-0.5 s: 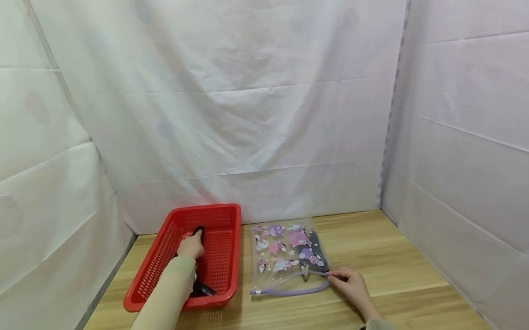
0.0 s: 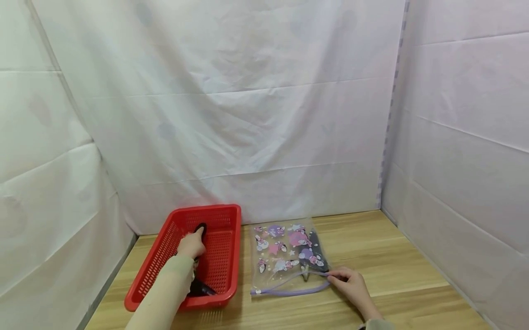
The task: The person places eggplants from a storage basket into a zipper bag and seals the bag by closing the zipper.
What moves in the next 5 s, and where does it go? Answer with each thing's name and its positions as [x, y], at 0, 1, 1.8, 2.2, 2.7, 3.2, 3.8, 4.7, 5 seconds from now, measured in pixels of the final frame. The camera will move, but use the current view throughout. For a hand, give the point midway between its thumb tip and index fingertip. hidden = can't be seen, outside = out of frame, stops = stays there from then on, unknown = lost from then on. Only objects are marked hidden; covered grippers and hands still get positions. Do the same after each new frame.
dark purple eggplant with green stem: [198, 240] [199, 236] [201, 237] [203, 237] [206, 237] [207, 237] [208, 237] [214, 236] [218, 237]
left hand: [201, 239] [201, 233] [204, 234] [206, 233] [208, 234] [211, 233] [211, 232] [218, 232] [222, 233]

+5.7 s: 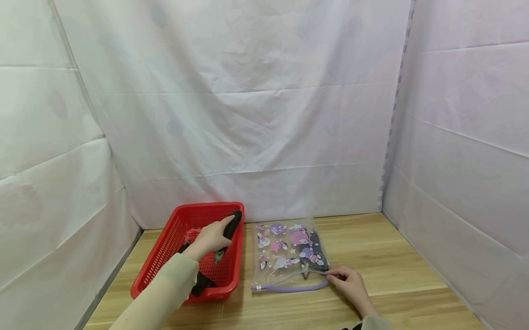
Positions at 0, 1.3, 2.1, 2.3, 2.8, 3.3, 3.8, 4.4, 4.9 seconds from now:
dark purple eggplant with green stem: [227, 234] [247, 241] [262, 253] [266, 258] [275, 271] [280, 285] [283, 294] [285, 293] [287, 291]
left hand: [232, 231] [251, 239] [268, 252] [271, 257] [282, 270] [286, 287] [288, 300] [290, 300] [290, 296]

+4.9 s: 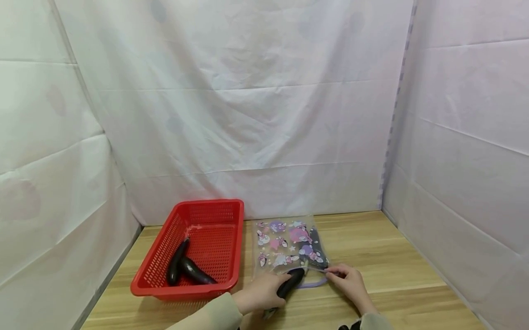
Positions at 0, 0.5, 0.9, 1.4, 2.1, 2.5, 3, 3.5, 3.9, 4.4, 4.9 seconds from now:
dark purple eggplant with green stem: [286, 288] [287, 287] [289, 285] [290, 283] [293, 278] [293, 274] [294, 270] [294, 271] [293, 270] [294, 257] [293, 251]
left hand: [289, 293] [289, 293] [289, 290] [290, 290] [293, 283] [294, 286] [295, 284] [298, 287] [295, 300] [297, 283] [299, 273]

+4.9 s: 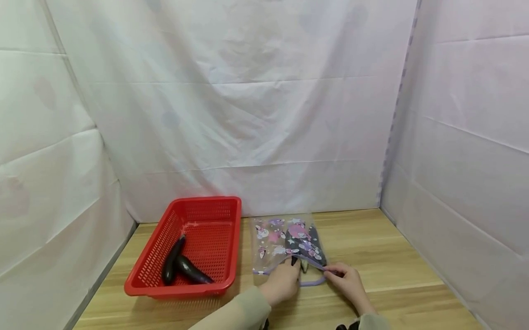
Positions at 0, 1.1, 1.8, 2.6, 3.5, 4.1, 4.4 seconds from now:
left hand: [297, 271] [306, 300] [251, 264] [185, 233] [175, 255] [181, 262] [181, 263]

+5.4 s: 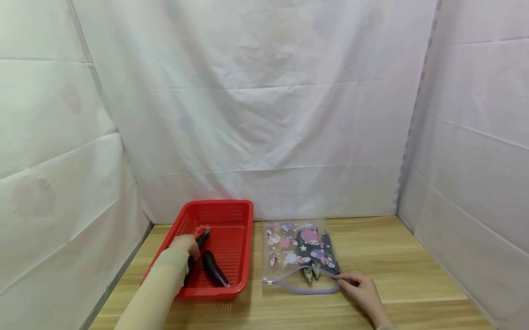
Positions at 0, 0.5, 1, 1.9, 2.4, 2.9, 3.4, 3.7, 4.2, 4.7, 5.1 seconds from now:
dark purple eggplant: [194, 251] [196, 246] [197, 243] [200, 239] [202, 239] [205, 239] [207, 239] [210, 238] [214, 240] [218, 241] [220, 243]
left hand: [194, 256] [198, 243] [201, 240] [203, 236] [206, 235] [209, 235] [212, 236] [215, 236] [221, 238] [223, 241] [225, 242]

